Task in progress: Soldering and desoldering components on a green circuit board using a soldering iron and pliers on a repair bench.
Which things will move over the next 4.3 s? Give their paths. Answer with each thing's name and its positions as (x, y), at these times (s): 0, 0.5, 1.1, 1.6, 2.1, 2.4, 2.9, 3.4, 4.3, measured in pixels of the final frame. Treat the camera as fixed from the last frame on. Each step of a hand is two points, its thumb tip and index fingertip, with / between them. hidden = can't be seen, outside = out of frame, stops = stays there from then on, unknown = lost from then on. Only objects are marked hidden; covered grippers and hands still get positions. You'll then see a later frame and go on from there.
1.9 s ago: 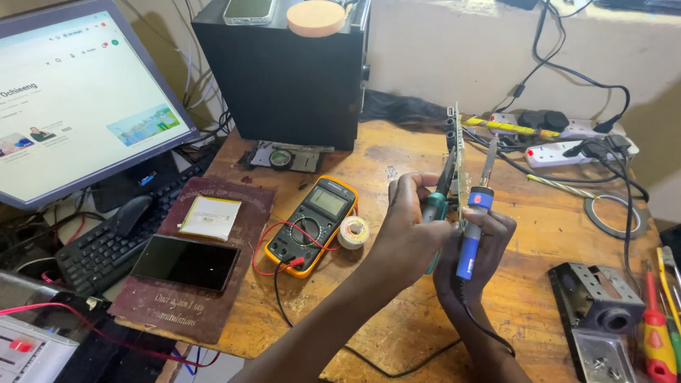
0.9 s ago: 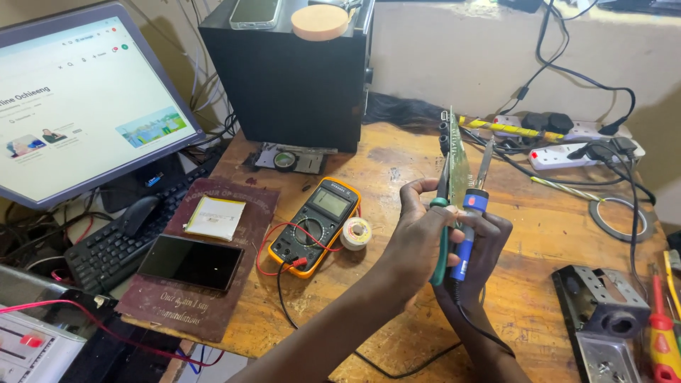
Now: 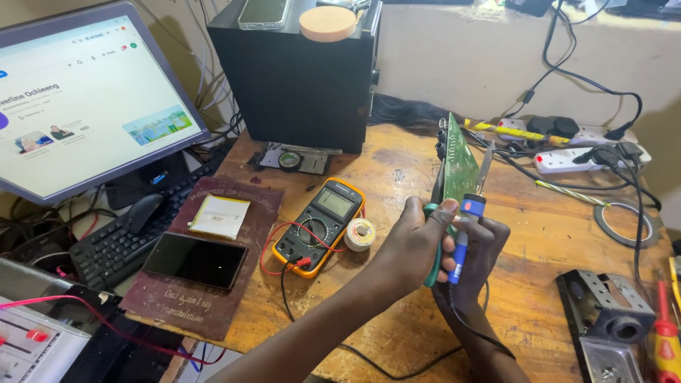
green circuit board: (459, 170) (455, 176) (455, 190) (460, 193) stops
blue soldering iron: (469, 220) (470, 214) (487, 221) (465, 234) (470, 238) (471, 239) (471, 241) (476, 241) (487, 237)
green-handled pliers: (434, 221) (411, 215) (401, 230) (403, 233) (402, 236) stops
left hand: (454, 198)/(446, 216) (424, 198)/(417, 211) (402, 196)/(421, 211) (403, 201)/(425, 213) (402, 205)/(424, 213) (401, 205)/(426, 213) (398, 204)/(423, 216) (394, 201)/(422, 228) (394, 200)/(420, 241)
right hand: (449, 228)/(457, 222) (446, 239)/(459, 218) (503, 220)/(490, 209) (473, 232)/(471, 228) (480, 235)/(478, 235) (483, 239)/(480, 237) (483, 238)/(480, 239) (490, 238)/(483, 236) (502, 230)/(490, 229)

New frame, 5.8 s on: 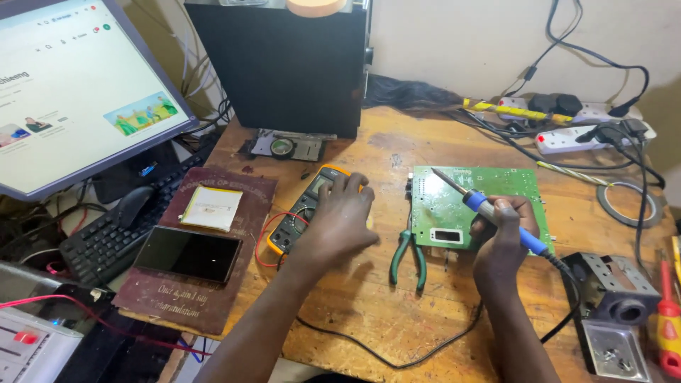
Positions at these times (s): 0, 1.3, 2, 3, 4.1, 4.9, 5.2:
blue soldering iron: (488, 211) (467, 196) (457, 200) (477, 214) (472, 219) stops
spool of solder wire: hidden (415, 217) (409, 211) (394, 186) (394, 200) stops
left hand: (373, 238)/(368, 206) (426, 233)/(415, 201) (420, 230)/(404, 190) (403, 201)/(394, 170) (401, 214)/(391, 183) stops
right hand: (502, 199)/(493, 199) (440, 205)/(472, 189) (433, 204)/(457, 190) (469, 201)/(475, 207) stops

